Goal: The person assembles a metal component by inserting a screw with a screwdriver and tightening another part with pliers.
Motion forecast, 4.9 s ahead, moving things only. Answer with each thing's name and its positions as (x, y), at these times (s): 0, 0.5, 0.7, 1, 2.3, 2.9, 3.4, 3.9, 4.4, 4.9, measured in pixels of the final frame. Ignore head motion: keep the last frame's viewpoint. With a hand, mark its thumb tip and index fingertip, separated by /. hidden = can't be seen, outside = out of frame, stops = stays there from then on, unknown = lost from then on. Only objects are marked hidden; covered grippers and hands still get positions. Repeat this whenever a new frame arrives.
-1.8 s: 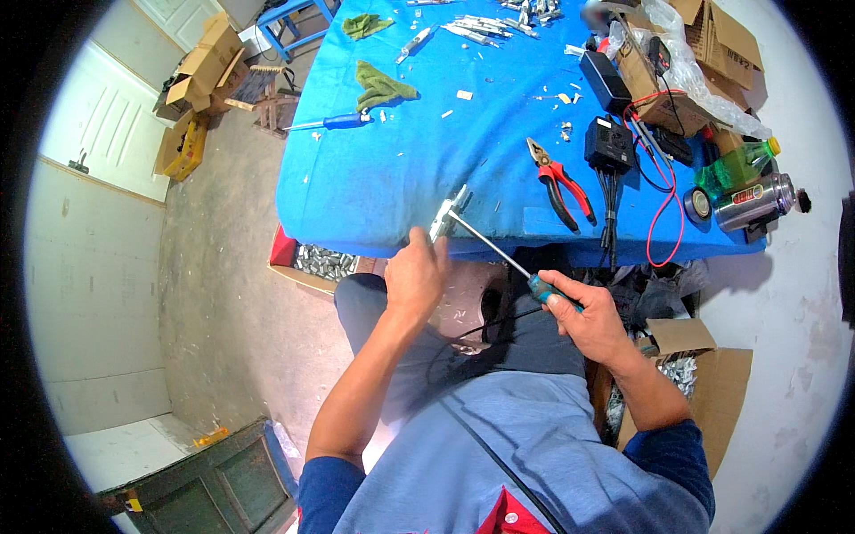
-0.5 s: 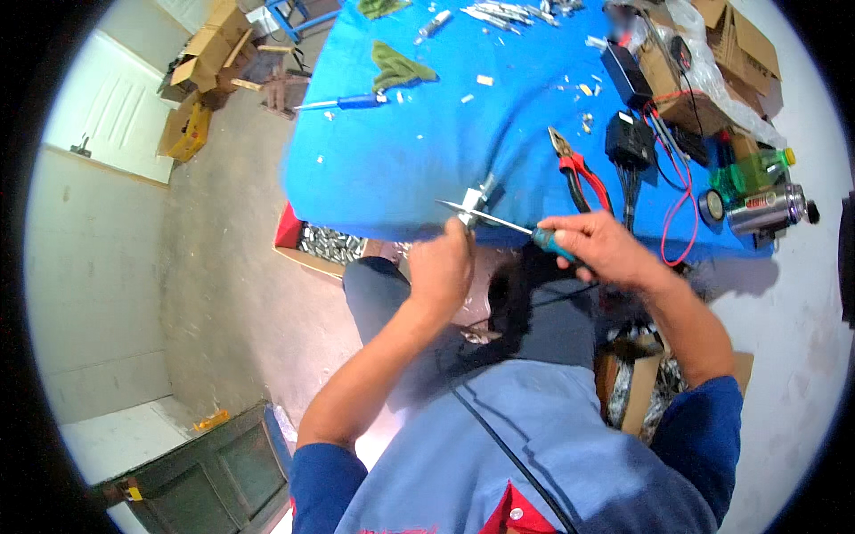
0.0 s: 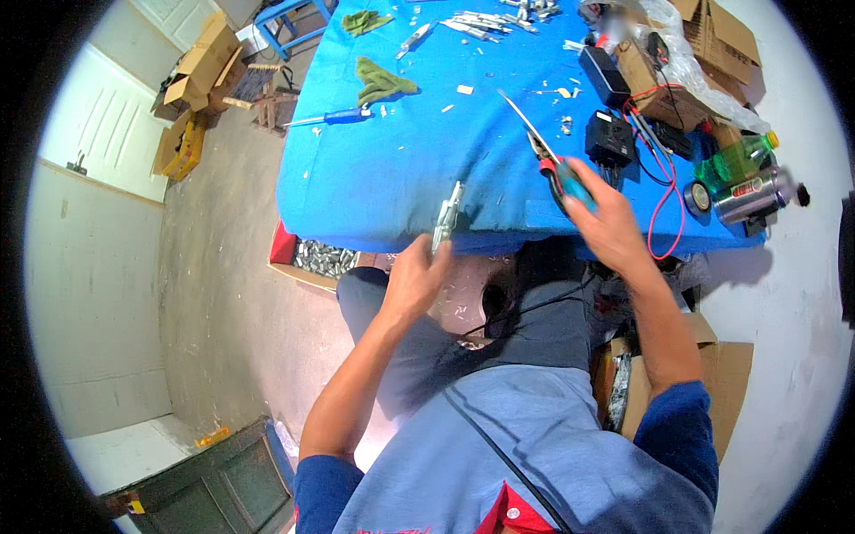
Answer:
teal-handled screwdriver: (553, 156) (483, 127) (476, 138) stops
silver metal component: (448, 218) (443, 248) (458, 257) (502, 292) (525, 362) (537, 350) (536, 369) (525, 380) stops
left hand: (450, 243)/(434, 256) (450, 272)/(444, 274) (466, 277)/(459, 276) (505, 310)/(497, 302) (526, 381)/(518, 384) (539, 382)/(530, 380) (524, 370)/(519, 370) (510, 365)/(514, 367) stops
right hand: (570, 200)/(572, 157) (485, 158)/(497, 154) (479, 226)/(481, 244) (521, 270)/(512, 286) (540, 359)/(530, 341) (532, 359)/(526, 348) (551, 385)/(531, 377) (538, 389)/(518, 385) (532, 389)/(525, 395) (534, 386)/(526, 392)

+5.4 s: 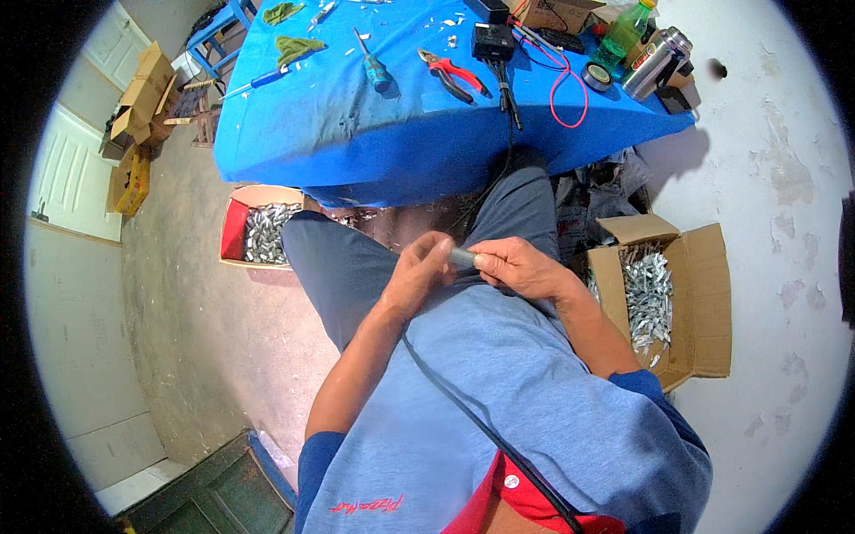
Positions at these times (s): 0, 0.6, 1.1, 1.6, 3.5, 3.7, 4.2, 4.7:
silver metal component: (461, 258) (469, 261) (463, 258) (464, 256) (455, 250) (457, 250) (463, 248) (446, 240)
left hand: (448, 242)/(450, 252) (477, 274)/(467, 264) (477, 272)/(465, 276) (475, 265)/(465, 271) (469, 242)/(458, 244) (469, 243)/(461, 246) (484, 251)/(478, 254) (465, 238)/(458, 244)
right hand: (477, 260)/(472, 272) (479, 266)/(479, 262) (481, 261)/(485, 243) (480, 252)/(486, 246) (458, 234)/(459, 231) (459, 229)/(459, 234) (469, 219)/(464, 232) (483, 153)/(490, 146)

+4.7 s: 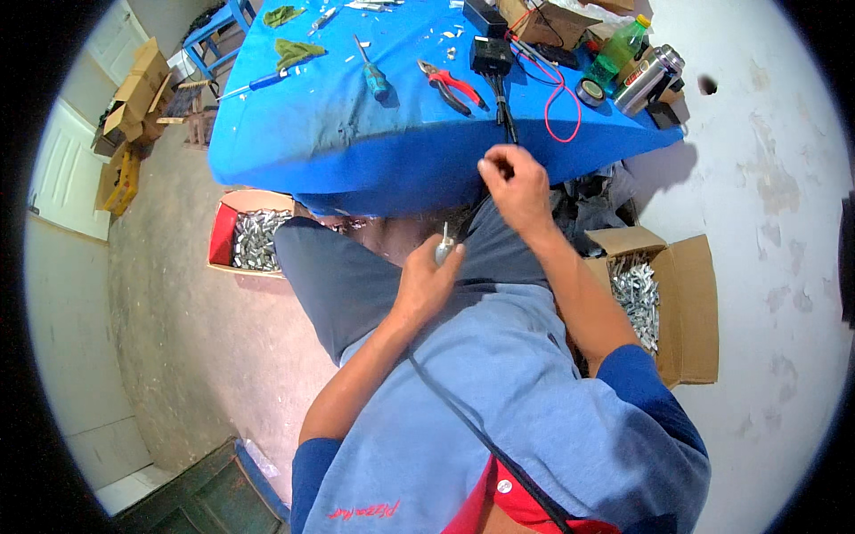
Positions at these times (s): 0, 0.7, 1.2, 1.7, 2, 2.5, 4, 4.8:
silver metal component: (444, 250) (425, 245) (426, 244) (429, 247) (428, 247) (433, 249) (449, 261) (451, 268)
red and black pliers: (448, 84) (458, 84) (508, 253) (481, 271) (470, 268) (478, 267) (454, 208) (471, 222)
left hand: (462, 248)/(454, 253) (441, 240)/(435, 252) (441, 239)/(435, 253) (442, 249)/(434, 246) (441, 251)/(431, 248) (442, 256)/(430, 250) (461, 265)/(454, 261) (475, 273)/(460, 268)
right hand: (483, 165)/(490, 158) (458, 79)/(463, 91) (535, 297)/(493, 271) (525, 300)/(494, 296) (514, 295)/(488, 296) (516, 294)/(500, 298) (455, 238)/(448, 225) (486, 240)/(461, 230)

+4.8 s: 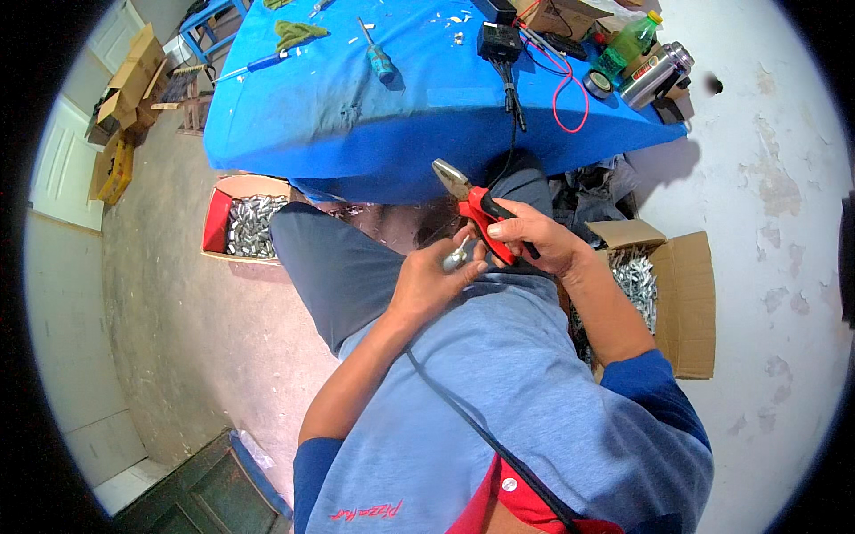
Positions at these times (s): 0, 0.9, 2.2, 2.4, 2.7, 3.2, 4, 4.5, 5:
silver metal component: (456, 258) (460, 261) (450, 247) (439, 248) stops
red and black pliers: (480, 210) (471, 210) (471, 196) (480, 204) (494, 255) (490, 257) (490, 257) (489, 260) (496, 254)
left hand: (479, 263)/(463, 258) (480, 270)/(470, 267) (467, 252)/(458, 255) (462, 247)/(454, 255) (459, 247)/(451, 258) (462, 254)/(460, 258) stops
right hand: (493, 229)/(466, 218) (498, 251)/(456, 222) (469, 228)/(463, 203) (487, 237)/(472, 214) (509, 280)/(488, 263) (513, 284)/(500, 245) (516, 284)/(496, 247) (511, 285)/(498, 252) (520, 281)/(493, 245)

